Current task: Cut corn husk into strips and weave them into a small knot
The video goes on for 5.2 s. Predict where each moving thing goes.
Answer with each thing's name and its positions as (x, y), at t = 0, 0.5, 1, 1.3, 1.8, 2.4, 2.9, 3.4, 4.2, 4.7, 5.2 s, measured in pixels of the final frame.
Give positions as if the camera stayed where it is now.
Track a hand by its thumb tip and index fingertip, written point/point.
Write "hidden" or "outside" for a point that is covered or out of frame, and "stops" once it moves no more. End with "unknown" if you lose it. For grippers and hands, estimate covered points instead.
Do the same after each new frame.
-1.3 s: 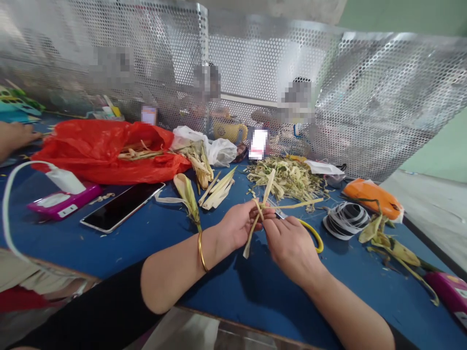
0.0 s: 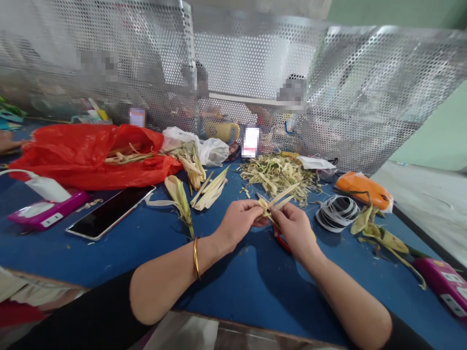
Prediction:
woven corn husk strips: (267, 208) (257, 203) (267, 207) (270, 211) (262, 209) (257, 207) (263, 209) (264, 208) (263, 217) (267, 227) (274, 234)
left hand: (266, 210)/(274, 214) (262, 203)/(259, 204) (266, 211)/(269, 212) (273, 217)/(274, 219) (264, 207)/(262, 208) (263, 204)/(259, 205) (269, 212)/(263, 212) (267, 212)/(265, 213) (266, 219)/(266, 222) (268, 230)/(270, 233) (283, 245)/(262, 247)
right hand: (270, 205)/(273, 217) (265, 212)/(263, 214) (274, 206)/(269, 210) (274, 207)/(279, 218) (268, 211)/(269, 211) (260, 217)/(260, 226) (281, 201)/(278, 210) (268, 211)/(275, 228) (267, 211)/(268, 210) (275, 209)/(275, 216) (276, 200)/(280, 209)

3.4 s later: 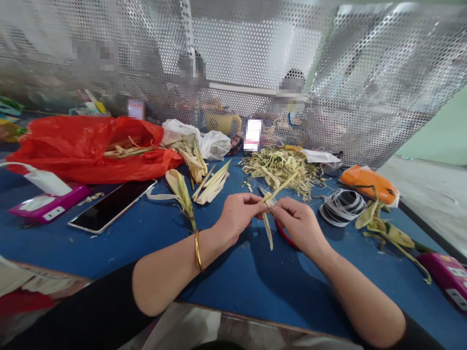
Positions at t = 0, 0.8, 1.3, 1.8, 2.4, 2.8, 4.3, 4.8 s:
woven corn husk strips: (267, 202) (267, 211) (271, 221) (278, 229) (263, 204) (262, 203) (262, 203) (267, 212)
left hand: (270, 206)/(268, 207) (269, 213)/(270, 216) (271, 225)/(274, 227) (287, 239)/(265, 241) (272, 205)/(264, 211) (274, 207)/(265, 212) (270, 200)/(264, 200) (278, 212)/(272, 218)
right hand: (271, 205)/(279, 222) (271, 205)/(272, 204) (279, 203)/(279, 211) (280, 194)/(284, 203) (271, 203)/(274, 218) (266, 216)/(261, 218) (266, 213)/(273, 230) (284, 193)/(286, 198)

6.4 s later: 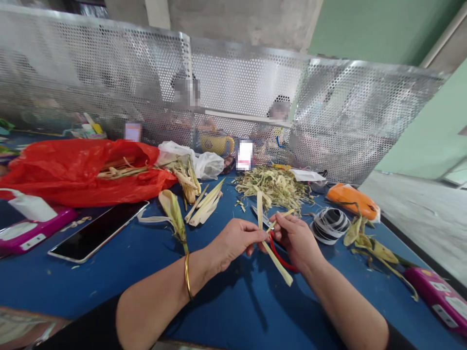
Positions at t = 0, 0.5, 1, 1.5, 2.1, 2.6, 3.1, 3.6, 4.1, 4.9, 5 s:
woven corn husk strips: (266, 236) (257, 222) (256, 221) (254, 222) (256, 224) (254, 218) (278, 221) (268, 233) (260, 222) (267, 268) (266, 276)
left hand: (271, 234)/(271, 243) (262, 225)/(265, 230) (265, 223)/(266, 225) (264, 219)/(265, 221) (262, 221)/(260, 225) (259, 212)/(260, 217) (267, 225)/(270, 216) (274, 230)/(278, 239) (264, 219)/(268, 221) (280, 263)/(272, 279) (279, 270)/(273, 286)
right hand: (276, 211)/(273, 219) (254, 247)/(245, 241) (255, 244)/(250, 249) (260, 240)/(253, 239) (265, 226)/(277, 244) (280, 210)/(273, 213) (288, 206)/(284, 214) (275, 217)/(271, 227) (262, 227)/(257, 230) (267, 224)/(265, 226) (261, 231)/(263, 239)

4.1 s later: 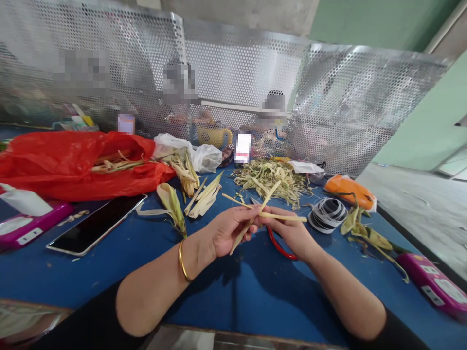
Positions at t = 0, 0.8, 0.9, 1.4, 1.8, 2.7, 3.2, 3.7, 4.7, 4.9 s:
woven corn husk strips: (259, 212) (266, 256) (266, 263) (256, 222) (257, 215) (260, 220) (252, 208) (261, 220) stops
left hand: (263, 210)/(266, 212) (279, 251)/(271, 266) (278, 257)/(272, 272) (260, 217)/(259, 231) (259, 218)/(263, 221) (267, 219)/(266, 220) (254, 209)/(254, 207) (263, 222)/(264, 220) (269, 220)/(266, 218) (264, 220)/(265, 219)
right hand: (261, 217)/(256, 221) (266, 214)/(264, 216) (260, 221)/(262, 229) (268, 218)/(265, 223) (266, 217)/(264, 223) (265, 217)/(262, 222) (264, 213)/(265, 217) (271, 212)/(268, 219) (268, 209)/(268, 216) (265, 214)/(269, 222)

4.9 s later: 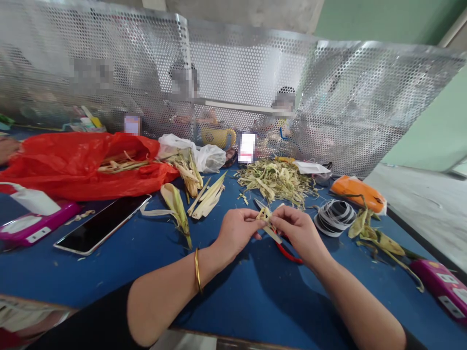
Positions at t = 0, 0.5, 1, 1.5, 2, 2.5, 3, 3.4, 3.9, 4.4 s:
woven corn husk strips: (266, 219) (266, 220) (266, 223) (272, 234) (276, 242) (274, 240) (264, 221) (266, 225) (261, 216) (262, 213)
left hand: (268, 222)/(269, 221) (267, 225)/(270, 224) (269, 229)/(270, 230) (273, 233)/(278, 238) (278, 248)/(277, 255) (285, 247)/(273, 256) (274, 224)/(269, 231) (276, 230)/(268, 237) (267, 219)/(265, 222) (273, 221)/(269, 223)
right hand: (269, 217)/(274, 224) (271, 224)/(275, 230) (270, 222)/(274, 229) (269, 221)/(270, 225) (275, 213)/(279, 220) (274, 209)/(278, 218) (275, 207)/(277, 215) (276, 204)/(282, 215) (270, 228)/(262, 220) (255, 235)/(255, 239)

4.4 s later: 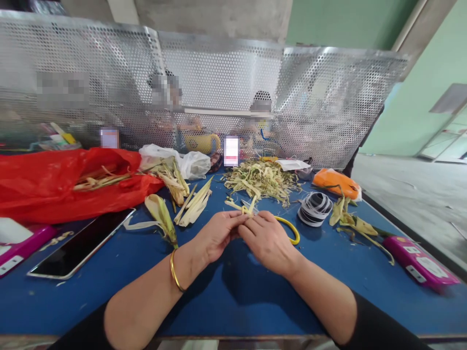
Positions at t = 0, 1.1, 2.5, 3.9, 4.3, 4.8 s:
left hand: (255, 218)/(253, 221) (249, 213)/(246, 217) (249, 208)/(251, 222) (245, 209)/(251, 215) (252, 215)/(251, 222) (251, 215)/(253, 219)
right hand: (241, 234)/(241, 238) (247, 225)/(250, 238) (267, 198)/(269, 197) (246, 233)/(237, 227) (244, 234)/(242, 243) (255, 206)/(254, 213)

